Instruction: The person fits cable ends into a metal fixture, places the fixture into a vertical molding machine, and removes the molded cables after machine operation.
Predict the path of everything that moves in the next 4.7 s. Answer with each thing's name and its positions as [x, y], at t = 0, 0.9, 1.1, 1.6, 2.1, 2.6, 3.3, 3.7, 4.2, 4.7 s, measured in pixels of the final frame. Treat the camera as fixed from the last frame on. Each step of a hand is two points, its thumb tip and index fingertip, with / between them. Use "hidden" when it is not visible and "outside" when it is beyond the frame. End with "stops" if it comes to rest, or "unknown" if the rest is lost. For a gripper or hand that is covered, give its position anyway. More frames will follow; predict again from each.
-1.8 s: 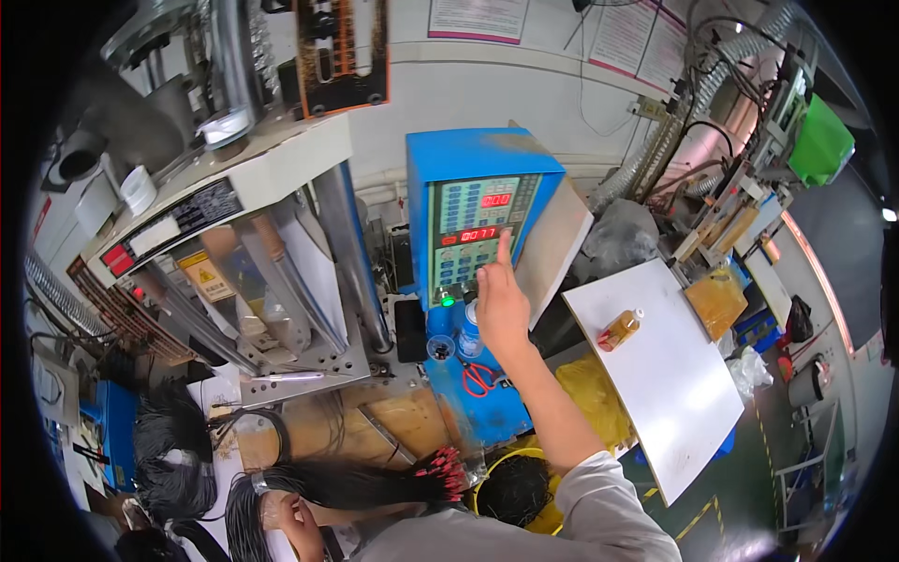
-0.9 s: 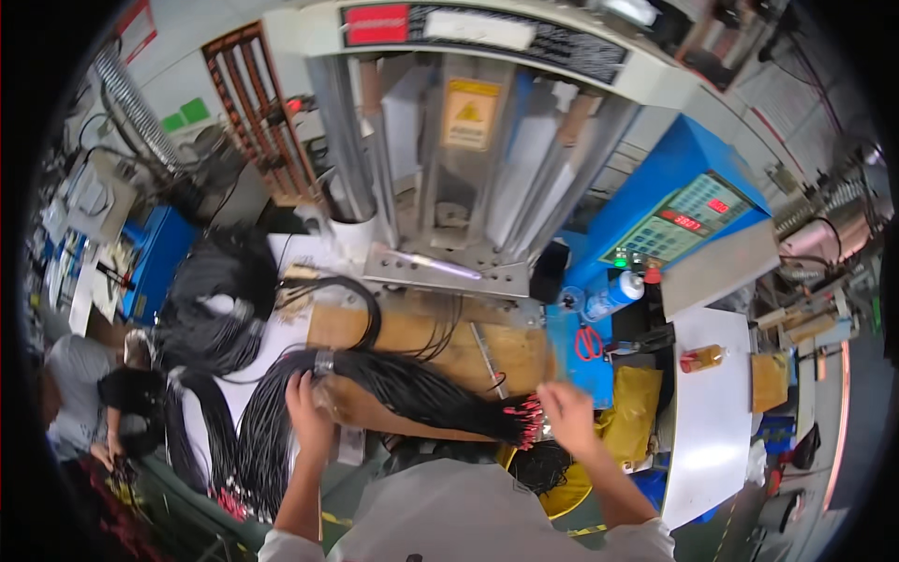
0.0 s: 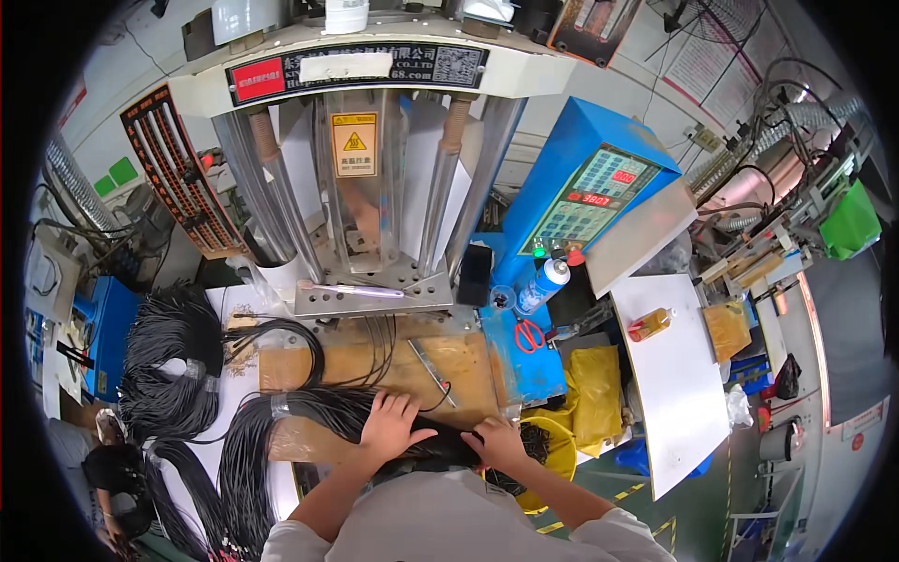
long taped bundle of black cables with red tips: [320, 407] [312, 408] [312, 407] [312, 406] [311, 409] [312, 407] [312, 407] [314, 403] [271, 420] [271, 420]
metal fixture bar: [433, 374] [433, 374] [433, 374] [433, 374] [441, 352] stops
left hand: [437, 434]/[421, 400] [414, 448]/[404, 415] [413, 447]/[402, 414] [402, 447]/[390, 420] [322, 482]/[311, 467] [357, 476]/[356, 474] [414, 433]/[427, 447] [421, 429]/[428, 434] outside [443, 526]/[435, 516]
right hand: [469, 438]/[482, 435] [476, 440]/[482, 437] [487, 448]/[492, 445] [454, 407]/[467, 388] [467, 378]/[472, 366] [453, 447]/[459, 419] [450, 461]/[440, 423] [458, 429]/[445, 398] [369, 472]/[345, 453] [416, 463]/[400, 443]

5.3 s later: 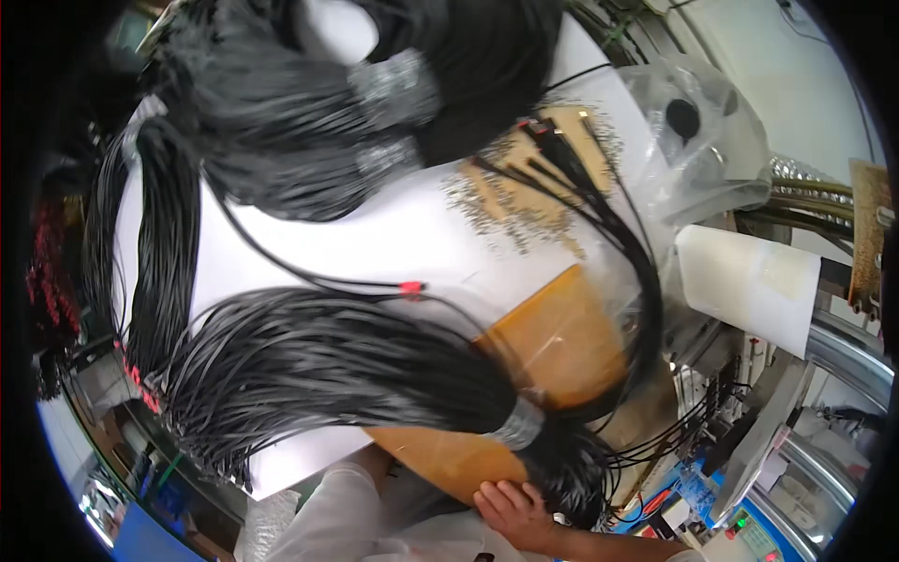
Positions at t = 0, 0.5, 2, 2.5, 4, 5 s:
long taped bundle of black cables with red tips: [457, 386] [457, 386] [537, 376] [534, 365] [440, 350] [440, 350]
metal fixture bar: hidden hidden [688, 554] [688, 554] [688, 388] [672, 415]
small bunch of black cables with molded ends: [649, 454] [649, 454] [649, 454] [649, 454] [612, 426] [588, 452]
left hand: [418, 466]/[423, 449] [478, 471]/[485, 453] [559, 397]/[541, 378] [548, 388]/[530, 360] [667, 420]/[671, 384] [649, 457]/[632, 469]
right hand: [490, 516]/[478, 493] [480, 521]/[467, 496] [587, 524]/[628, 520] [548, 520]/[601, 502] [728, 363]/[735, 348] [681, 400]/[677, 409]

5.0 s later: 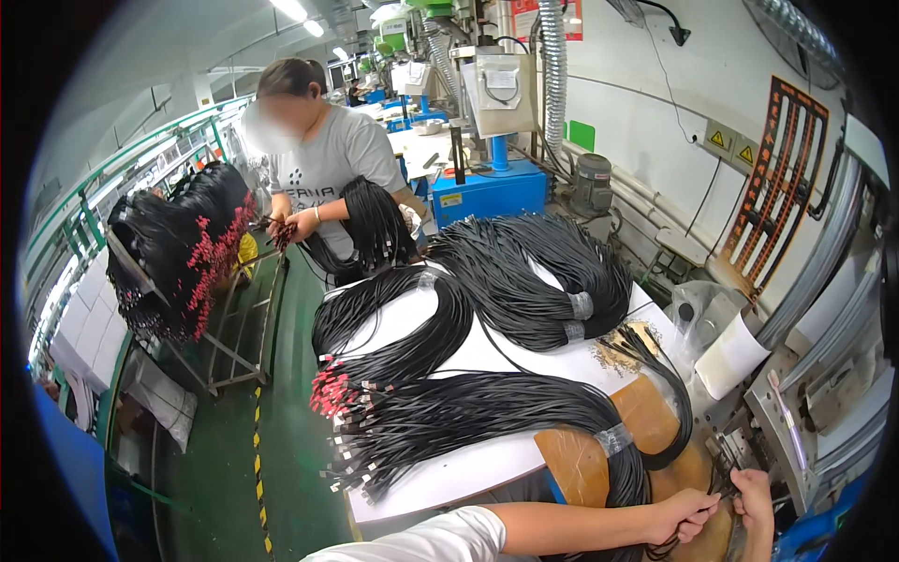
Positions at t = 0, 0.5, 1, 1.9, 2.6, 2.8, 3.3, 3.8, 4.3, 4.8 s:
long taped bundle of black cables with red tips: [583, 410] [583, 410] [583, 410] [583, 410] [583, 410] [583, 410] [583, 410] [604, 436] [607, 443] [613, 441]
metal fixture bar: hidden hidden hidden [733, 544] [723, 540] [714, 539] [721, 547] [717, 557] stops
metal fixture bar: [730, 468] hidden hidden outside stops
small bunch of black cables with molded ends: [674, 534] [669, 379] [663, 380] hidden hidden hidden hidden hidden hidden hidden
left hand: [722, 493]/[712, 510] [635, 336]/[610, 343] [663, 464]/[680, 443] [669, 441]/[675, 432] [570, 498]/[581, 479] outside/[693, 552] outside [626, 324]/[638, 316] [616, 258]/[610, 251] [630, 293]/[633, 284]
right hand: [739, 473]/[741, 484] outside outside/[746, 561] outside outside outside outside [618, 529]/[638, 519] [628, 535]/[641, 532] [628, 538]/[641, 538]

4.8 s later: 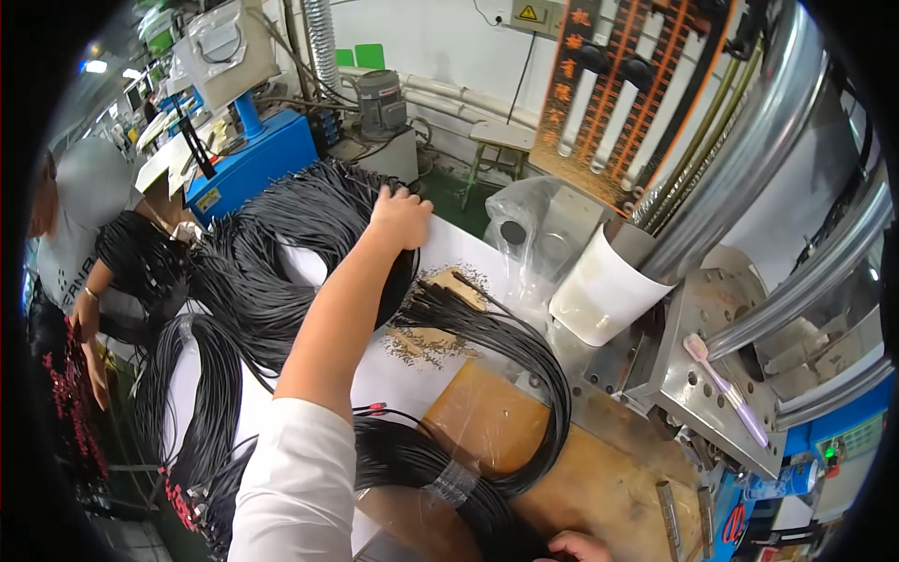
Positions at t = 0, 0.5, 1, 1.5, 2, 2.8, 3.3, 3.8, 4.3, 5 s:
metal fixture bar: [670, 520] [670, 520] [670, 520] [670, 520] [685, 499] [684, 495] [679, 501] [675, 500] [672, 508] [682, 510]
metal fixture bar: [707, 521] [707, 521] [707, 521] [713, 502] [717, 518] stops
left hand: [424, 225]/[427, 210] [486, 326]/[488, 315] outside [690, 546]/[680, 551] [660, 487]/[653, 498] [660, 520]/[647, 525] [667, 517]/[652, 525] [660, 514]/[649, 518] [654, 502]/[644, 502] [661, 489]/[651, 497]
right hand: [538, 560]/[554, 555] [553, 535]/[560, 540] outside [707, 516]/[717, 513] [690, 491]/[674, 496] [684, 500]/[679, 475] [680, 506]/[670, 482] [672, 506]/[665, 481] [667, 507]/[662, 484] [665, 506]/[660, 495]

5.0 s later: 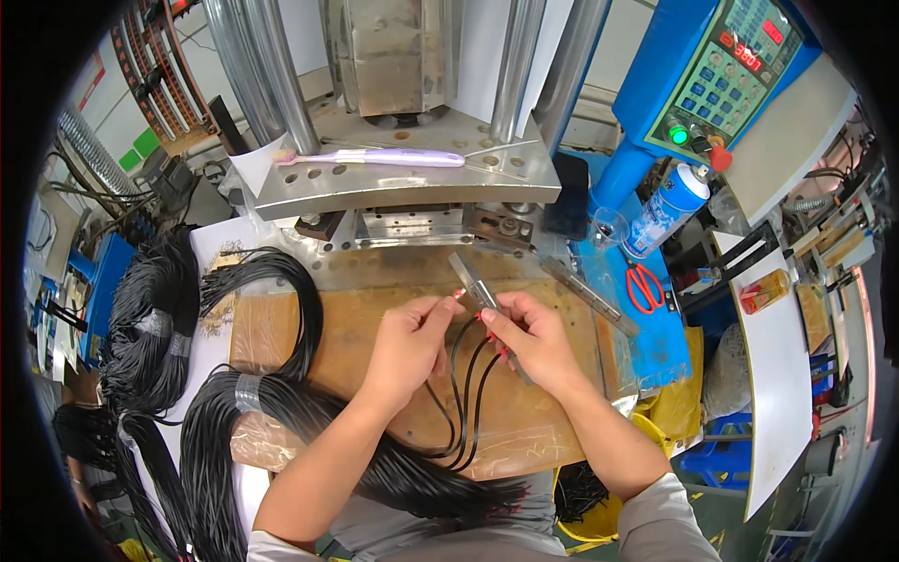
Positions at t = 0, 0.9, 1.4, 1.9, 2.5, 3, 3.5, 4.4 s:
metal fixture bar: [489, 306] [478, 390] stops
small bunch of black cables with red tips: [462, 396] [485, 455] stops
left hand: [454, 300]/[466, 315] [290, 409]/[262, 382] [321, 420]/[283, 383] [334, 433]/[295, 387] [341, 459]/[328, 418] [339, 457]/[326, 421] [360, 492]/[328, 482] [375, 523]/[369, 520]
right hand: [491, 316]/[487, 310] [465, 214]/[455, 200] [457, 149]/[452, 139] [481, 239]/[466, 220] [550, 447]/[559, 395] [541, 443]/[559, 393] [555, 490]/[566, 464] [563, 522]/[562, 517]

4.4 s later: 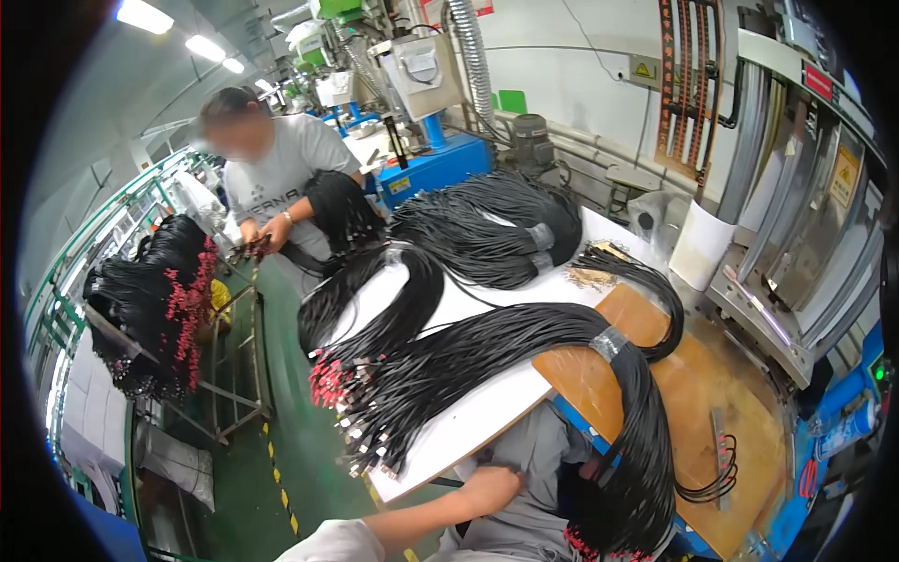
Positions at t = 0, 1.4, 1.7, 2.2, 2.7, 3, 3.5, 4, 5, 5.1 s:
metal fixture bar: hidden [793, 457] [793, 457] [789, 445] [780, 418] [782, 420] stops
left hand: [519, 490]/[517, 484] [612, 475]/[624, 468] [580, 475]/[585, 465] outside [579, 365]/[582, 356] [648, 315]/[645, 307] [633, 317]/[632, 322] [646, 331]/[640, 333] [554, 249]/[532, 216] [562, 251]/[543, 217]
right hand: outside [751, 477]/[747, 469] [758, 483]/[758, 473] [783, 459]/[792, 451] [770, 443]/[779, 431] [768, 445]/[777, 433] [784, 409]/[790, 406] [776, 458]/[788, 446] [742, 398]/[739, 398] [749, 403]/[745, 403]

